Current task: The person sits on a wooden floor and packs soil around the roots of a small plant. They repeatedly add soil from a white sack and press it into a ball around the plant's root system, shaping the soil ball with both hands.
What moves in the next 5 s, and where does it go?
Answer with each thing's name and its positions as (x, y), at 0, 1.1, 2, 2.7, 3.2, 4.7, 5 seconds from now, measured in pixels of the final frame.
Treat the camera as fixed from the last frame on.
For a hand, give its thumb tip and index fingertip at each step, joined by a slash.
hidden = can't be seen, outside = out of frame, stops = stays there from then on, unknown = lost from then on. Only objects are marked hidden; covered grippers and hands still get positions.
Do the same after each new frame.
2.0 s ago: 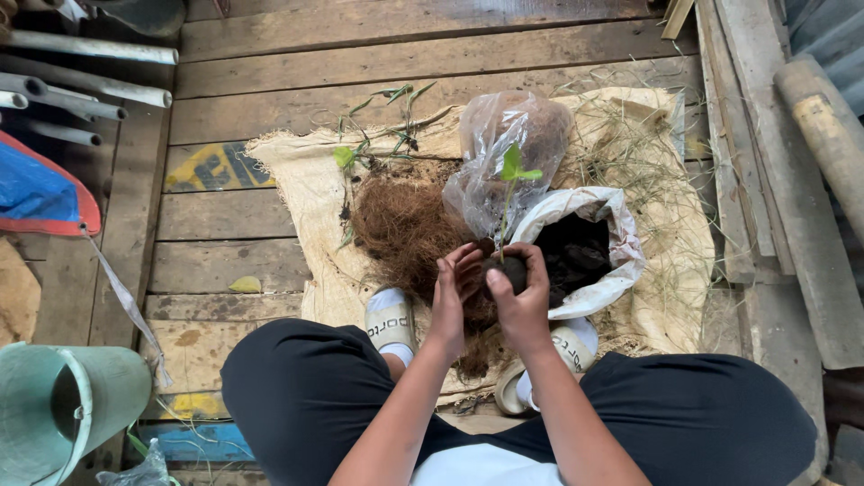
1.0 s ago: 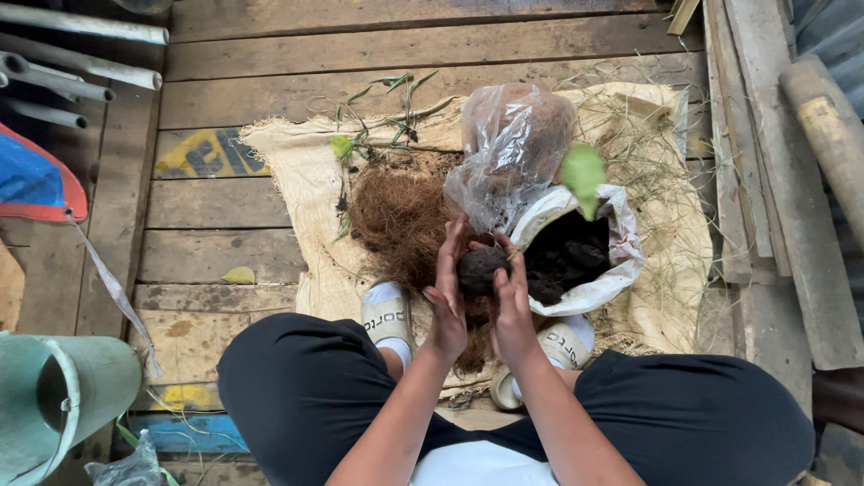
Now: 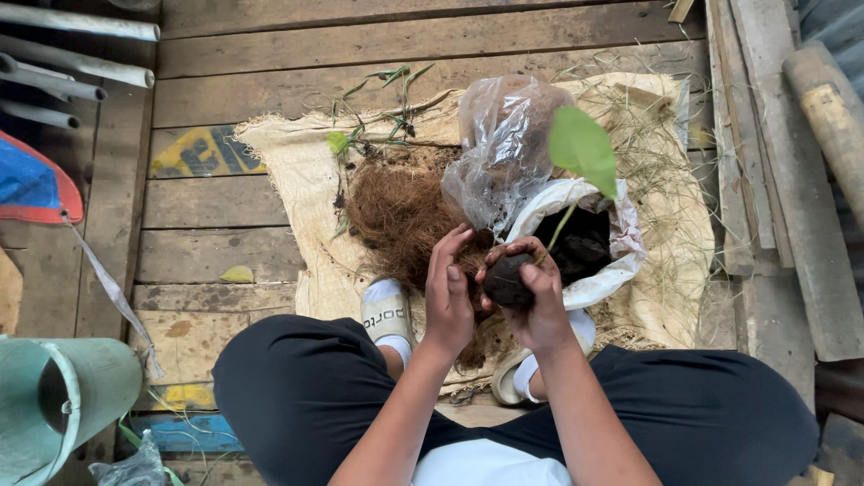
seedling with soil ball: (509, 279) (483, 284) (497, 277) (487, 292) (523, 267) (502, 258) (466, 269)
left hand: (452, 269)/(469, 234) (390, 261)/(425, 221) (400, 254)/(454, 216) (435, 278)/(450, 221) (484, 289)/(482, 239) (494, 282)/(474, 248) (440, 259)/(459, 236)
right hand: (527, 269)/(513, 255) (498, 269)/(484, 251) (516, 272)/(502, 244) (498, 280)/(492, 265) (565, 254)/(537, 237) (508, 275)/(511, 223) (517, 284)/(490, 233)

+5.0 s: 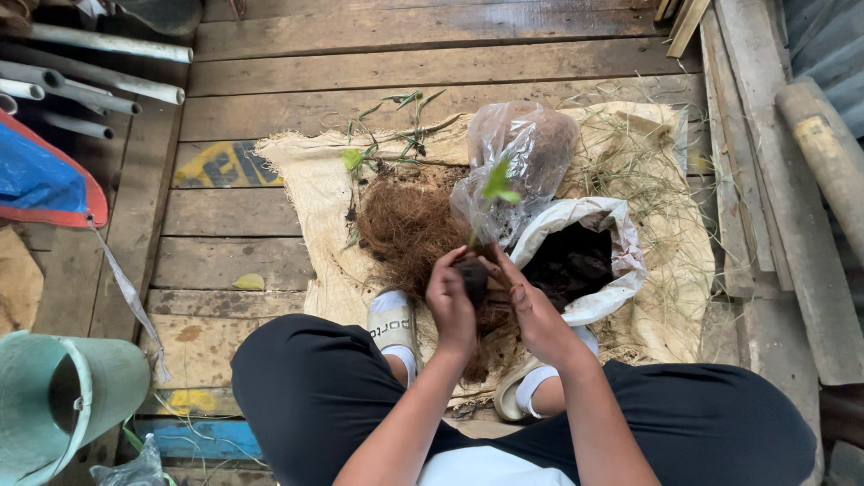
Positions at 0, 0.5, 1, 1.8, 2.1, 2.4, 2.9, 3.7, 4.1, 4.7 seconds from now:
seedling with soil ball: (471, 279) (496, 308) (481, 309) (491, 310) (482, 312) (493, 311) (505, 309) (506, 306) (505, 300) (529, 309)
left hand: (447, 268)/(466, 249) (441, 293)/(491, 256) (416, 285)/(437, 244) (437, 282)/(484, 255) (420, 280)/(467, 246) (450, 292)/(478, 247) (463, 304)/(502, 260) (470, 302)/(496, 258) (457, 297)/(492, 261) (482, 320)/(521, 274)
right hand: (520, 291)/(495, 245) (546, 267)/(506, 234) (489, 294)/(481, 287) (538, 267)/(505, 241) (525, 281)/(501, 246) (541, 277)/(509, 243) (553, 261)/(536, 242) (547, 259)/(538, 241) (560, 255)/(547, 234) (598, 261)/(564, 234)

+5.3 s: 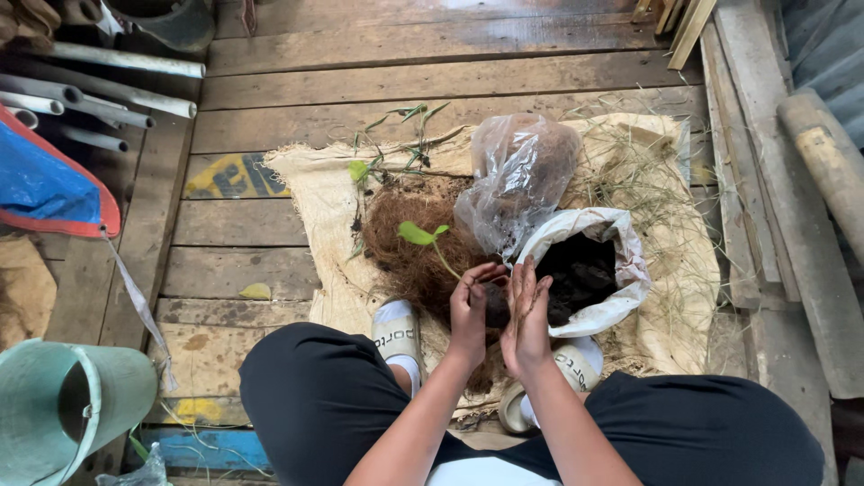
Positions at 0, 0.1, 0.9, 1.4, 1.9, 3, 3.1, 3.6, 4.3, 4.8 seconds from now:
seedling with soil ball: (495, 305) (495, 308) (502, 314) (497, 310) (500, 312) (522, 284) (523, 283) (498, 304) (514, 275) (536, 278)
left hand: (478, 284)/(495, 269) (478, 274)/(493, 278) (491, 284)/(502, 295) (515, 303)/(514, 301) (500, 288)/(504, 301) (439, 277)/(457, 255) (452, 274)/(469, 260) (454, 273)/(474, 261) (424, 267)/(441, 246) (427, 269)/(442, 247)
right hand: (553, 281)/(530, 258) (553, 283)/(532, 255) (540, 276)/(532, 251) (544, 282)/(528, 256) (539, 288)/(529, 257) (501, 282)/(513, 267) (513, 275)/(522, 259) (504, 282)/(492, 269) (546, 261)/(524, 248) (584, 259)/(544, 248)

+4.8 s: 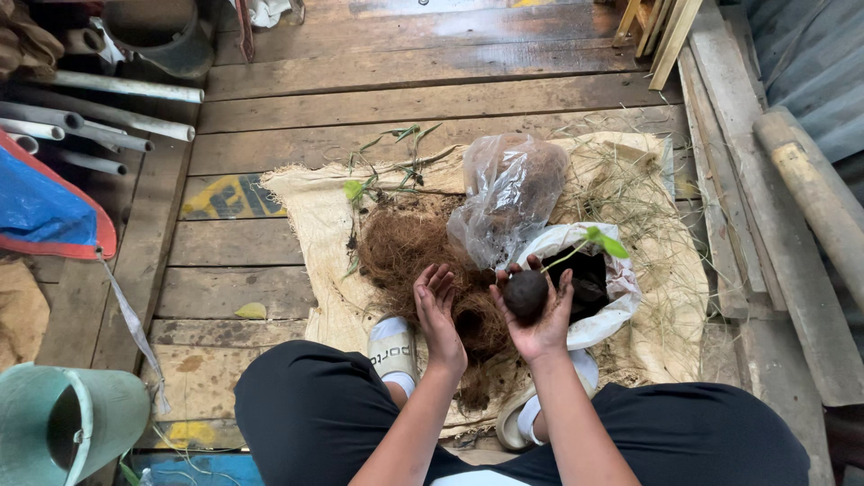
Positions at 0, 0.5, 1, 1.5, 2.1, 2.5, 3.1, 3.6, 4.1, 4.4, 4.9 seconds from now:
seedling with soil ball: (525, 293) (519, 303) (517, 307) (498, 297) (496, 307) (500, 299) (446, 298) (473, 300) (479, 300) (487, 307) (481, 312)
left hand: (419, 285)/(434, 264) (438, 283)/(452, 269) (446, 284)/(457, 272) (447, 285)/(456, 273) (444, 286)/(452, 273) (448, 286)/(457, 275) (451, 284)/(451, 277) (449, 287)/(466, 280) (465, 287)/(475, 275) (476, 291)/(486, 281) (464, 290)/(480, 289)
right hand: (570, 274)/(532, 264) (552, 274)/(524, 259) (559, 276)/(518, 266) (513, 275)/(496, 266) (506, 285)/(491, 280) (518, 277)/(502, 273) (508, 296)/(486, 264) (500, 283)/(485, 268) (501, 289)/(493, 269) (513, 290)/(497, 270) (505, 292)/(499, 269)

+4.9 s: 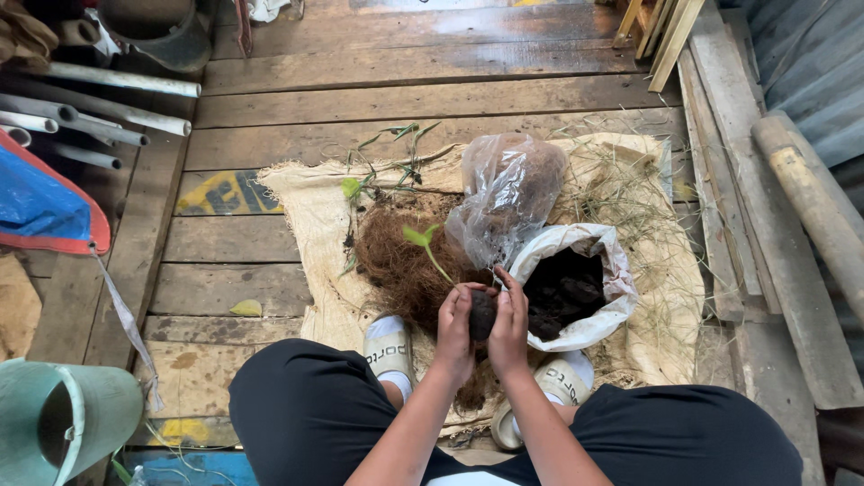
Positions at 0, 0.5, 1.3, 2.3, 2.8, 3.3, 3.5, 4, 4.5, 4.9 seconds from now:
left hand: (464, 291)/(480, 291) (480, 298)/(492, 290) (462, 288)/(479, 291) (476, 291)/(475, 284) (474, 294)/(479, 295) (492, 295)/(484, 274) (500, 305)/(483, 274) (491, 298)/(482, 294) (495, 301)/(484, 299) (475, 294)/(483, 294)
right hand: (505, 294)/(499, 271) (529, 291)/(515, 274) (517, 292)/(502, 278) (517, 296)/(507, 273) (503, 303)/(492, 279) (529, 294)/(511, 277) (534, 294)/(517, 276) (518, 297)/(498, 282) stops

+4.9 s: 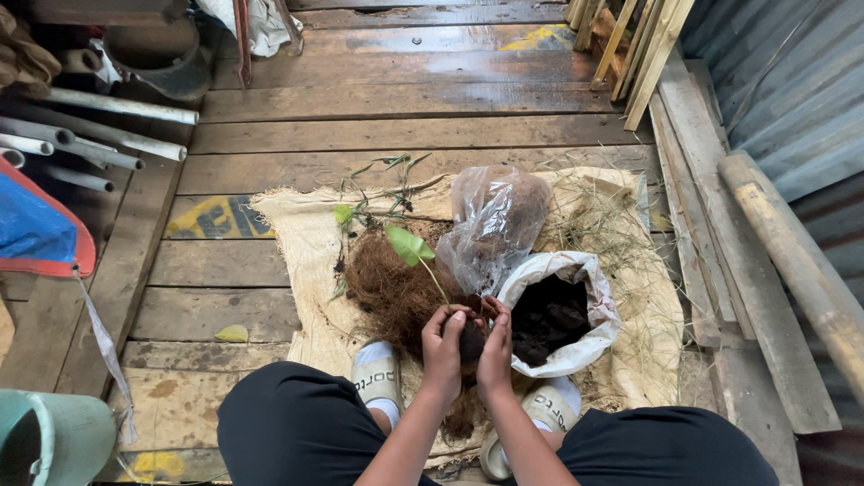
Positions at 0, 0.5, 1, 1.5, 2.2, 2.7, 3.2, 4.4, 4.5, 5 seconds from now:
left hand: (461, 314)/(469, 314) (459, 323)/(476, 320) (479, 321)/(483, 317) (467, 314)/(469, 318) (471, 317)/(471, 329) (458, 311)/(464, 313) (459, 312)/(463, 323) (440, 315)/(451, 315) stops
right hand: (505, 315)/(488, 299) (518, 315)/(498, 298) (524, 315)/(499, 300) (515, 312)/(492, 299) (508, 321)/(493, 295) (537, 316)/(508, 290) (514, 313)/(501, 295) (491, 309)/(486, 297) (490, 309)/(485, 295) (502, 314)/(490, 297)

